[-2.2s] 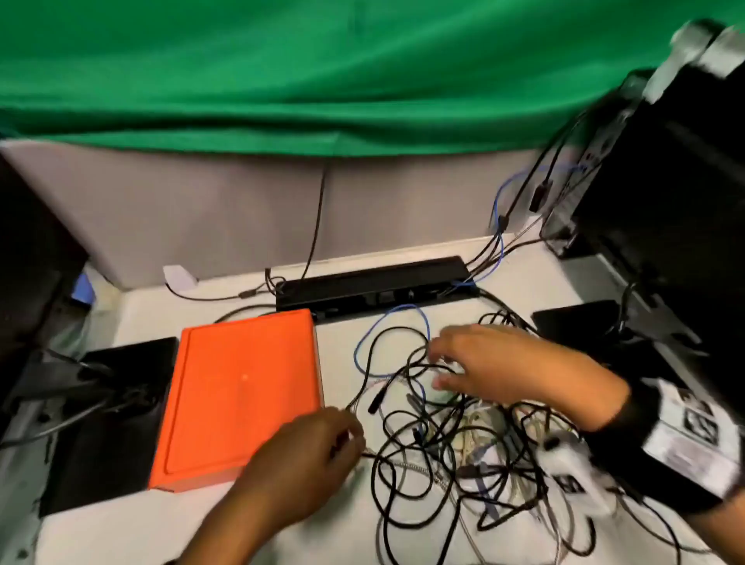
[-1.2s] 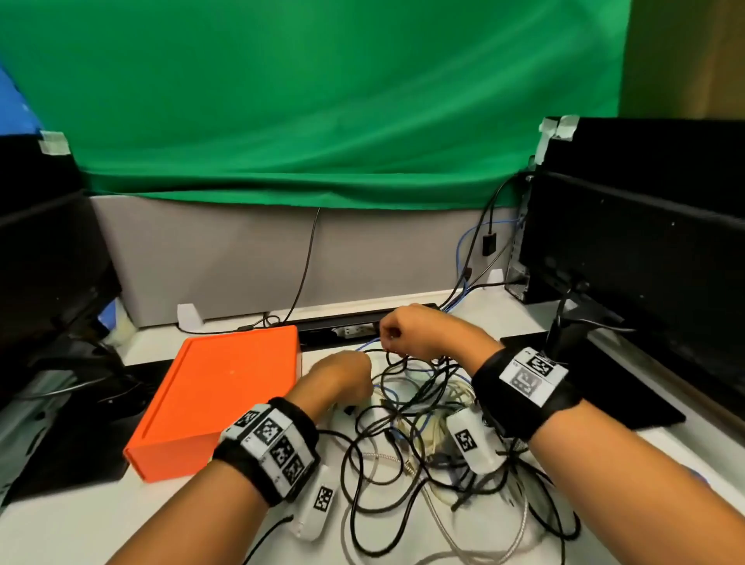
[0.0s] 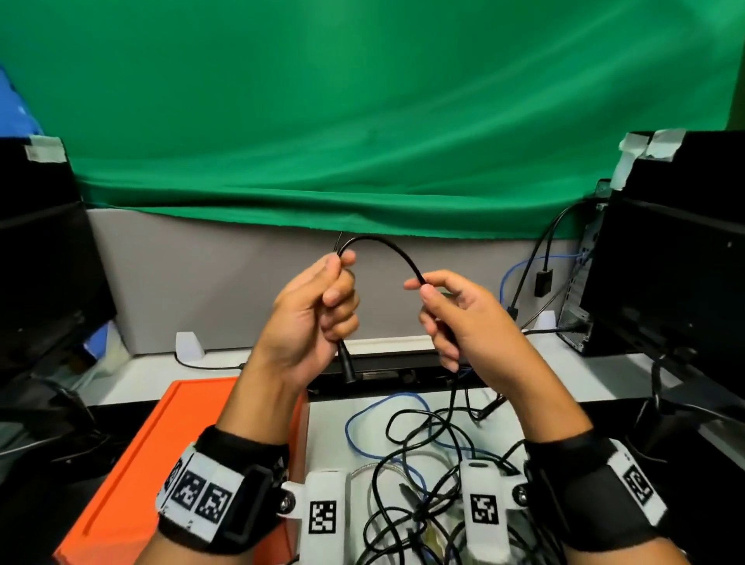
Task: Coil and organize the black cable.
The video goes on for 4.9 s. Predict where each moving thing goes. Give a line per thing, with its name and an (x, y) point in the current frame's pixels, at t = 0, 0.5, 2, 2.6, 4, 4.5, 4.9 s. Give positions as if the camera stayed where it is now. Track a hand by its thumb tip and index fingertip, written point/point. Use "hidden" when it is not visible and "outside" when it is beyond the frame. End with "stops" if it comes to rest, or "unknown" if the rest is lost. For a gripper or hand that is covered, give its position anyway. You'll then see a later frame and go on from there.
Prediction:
black cable: (390, 245) (335, 275) (343, 300) (301, 293) (357, 313) (264, 286) (342, 317)
left hand: (336, 257)/(355, 261) (293, 229)/(336, 205) (323, 254)/(337, 296) (296, 246)/(312, 234) (345, 315)/(356, 347) (246, 226)/(296, 212) (343, 318)/(358, 353)
right hand: (422, 288)/(404, 289) (363, 325)/(340, 344) (364, 261)/(364, 294) (320, 335)/(315, 349) (390, 293)/(394, 280) (312, 349)/(296, 352) (376, 317)/(386, 301)

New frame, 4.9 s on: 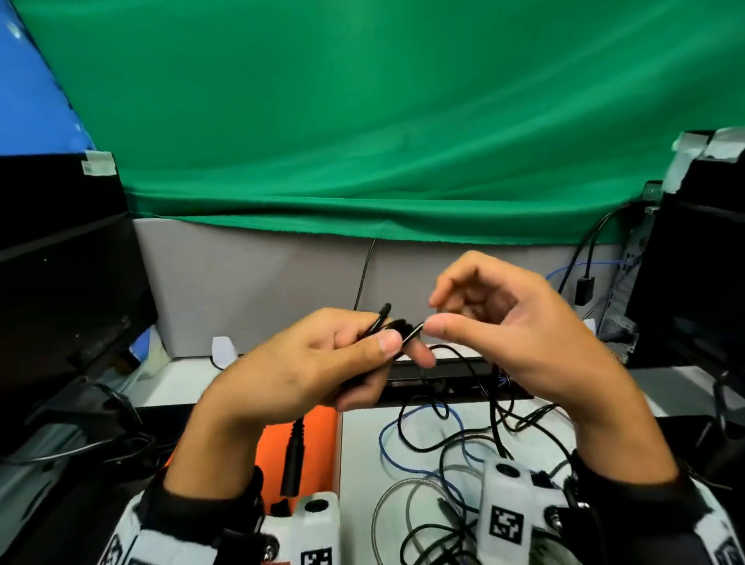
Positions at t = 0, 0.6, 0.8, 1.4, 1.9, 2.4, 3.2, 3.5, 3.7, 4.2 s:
black cable: (396, 332) (300, 271) (349, 292) (385, 304) (409, 305) (326, 263) (312, 254) (403, 339) (401, 323) (332, 277)
left hand: (395, 332)/(408, 367) (300, 242)/(313, 220) (364, 300)/(387, 282) (371, 279)/(381, 306) (387, 269)/(426, 295) (338, 252)/(365, 271) (333, 244)/(371, 269) (411, 326)/(422, 376) (380, 293)/(395, 324) (333, 248)/(363, 271)
right hand: (430, 331)/(440, 316) (362, 369)/(367, 386) (396, 342)/(405, 345) (402, 258)/(377, 283) (435, 251)/(390, 292) (361, 367)/(370, 382) (374, 349)/(368, 366) (454, 299)/(460, 291) (434, 264)/(438, 251) (384, 344)/(387, 372)

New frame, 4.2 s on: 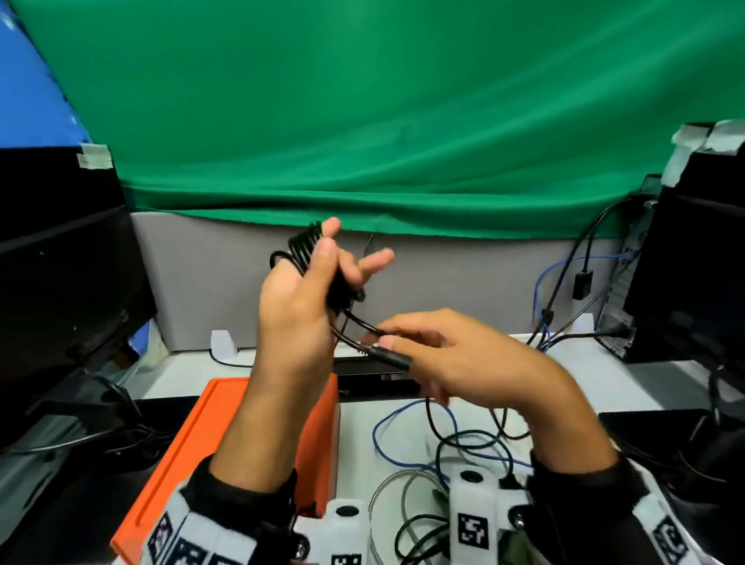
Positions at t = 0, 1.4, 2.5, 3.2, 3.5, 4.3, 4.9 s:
black cable: (326, 270) (409, 335) (362, 260) (406, 299) (348, 269) (335, 253) (387, 296)
left hand: (327, 242)/(357, 264) (406, 287)/(418, 341) (297, 222)/(323, 247) (374, 269)/(392, 290) (321, 240)/(342, 238) (301, 227)/(315, 219) (378, 284)/(371, 290)
right hand: (378, 337)/(381, 365) (428, 240)/(420, 293) (400, 294)/(398, 321) (434, 247)/(427, 269) (388, 334)/(403, 357) (379, 311)/(359, 298) (421, 269)/(433, 227)

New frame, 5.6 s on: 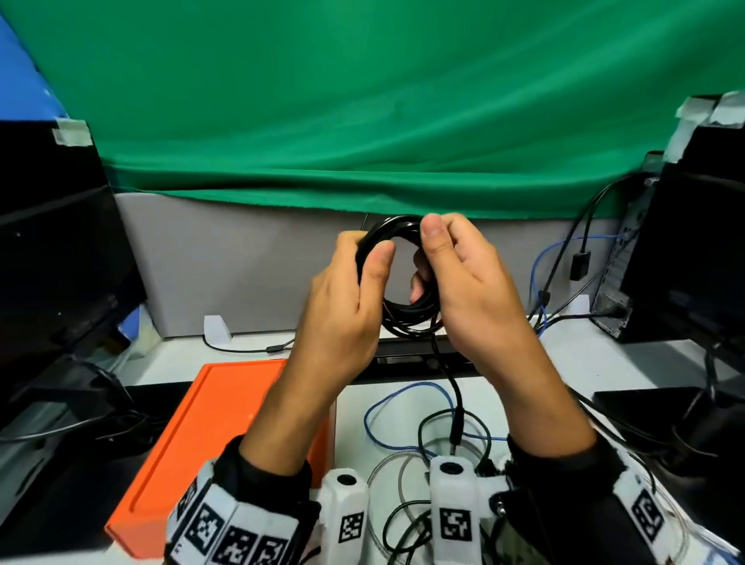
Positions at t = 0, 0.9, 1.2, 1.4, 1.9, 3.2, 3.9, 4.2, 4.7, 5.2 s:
black cable: (402, 277) (395, 279) (357, 280) (357, 288) (386, 300) (369, 280) (369, 284) (365, 271) (364, 261) (303, 247)
left hand: (384, 245)/(386, 258) (399, 280)/(388, 262) (351, 265)/(347, 252) (343, 272)/(349, 247) (403, 260)/(394, 254) (361, 225)/(359, 260) (362, 235)/(354, 268) (349, 224)/(356, 257) (341, 220)/(348, 244) (287, 206)/(278, 239)
right hand: (425, 216)/(413, 251) (412, 234)/(402, 240) (366, 260)/(362, 256) (367, 257)/(360, 258) (406, 235)/(390, 254) (434, 223)/(422, 225) (429, 231)/(420, 221) (403, 252)/(389, 241) (410, 255)/(365, 262) (400, 311)/(378, 291)

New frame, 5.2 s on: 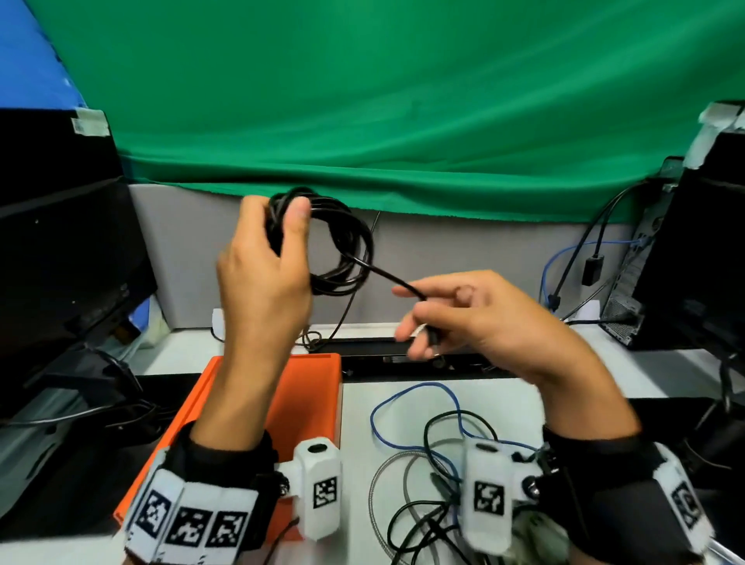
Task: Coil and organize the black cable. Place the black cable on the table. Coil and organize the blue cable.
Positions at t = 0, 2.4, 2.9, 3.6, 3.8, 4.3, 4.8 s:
black cable: (326, 242) (333, 332) (399, 340) stops
blue cable: (416, 415) (416, 415) (458, 461) (450, 360) (434, 295) (472, 255) (444, 235)
right hand: (414, 310)/(392, 290) (377, 328)/(386, 328) (422, 433)/(420, 426) (445, 335)/(446, 340) (441, 308)/(442, 314) (463, 256)/(456, 253) (377, 370)/(378, 351)

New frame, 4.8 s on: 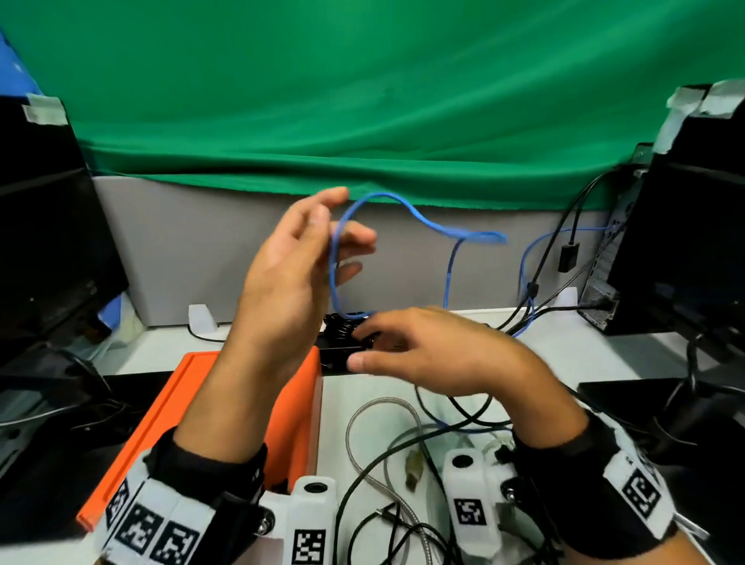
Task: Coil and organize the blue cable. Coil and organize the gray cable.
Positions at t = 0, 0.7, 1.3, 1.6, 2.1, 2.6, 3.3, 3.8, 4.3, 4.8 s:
blue cable: (402, 215) (547, 361) stops
dark gray cable: (448, 414) (453, 456) (457, 174) (450, 203) (365, 200) (377, 270) (365, 316) (282, 262) (347, 309) (277, 231)
left hand: (325, 214)/(352, 204) (425, 480)/(417, 460) (351, 221)/(300, 262) (367, 206)/(382, 238) (298, 204)/(338, 167) (349, 267)/(363, 309) (364, 304)/(367, 335) (262, 207)/(311, 198) (359, 314)/(364, 350) (236, 195)/(295, 177)
right hand: (347, 359)/(350, 341) (439, 285)/(447, 280) (545, 183)/(531, 204) (525, 227)/(528, 174) (414, 274)/(395, 267) (453, 235)/(461, 232) (417, 299)/(419, 295) (338, 333)/(321, 330) (391, 307)/(395, 286) (368, 287)/(360, 314)

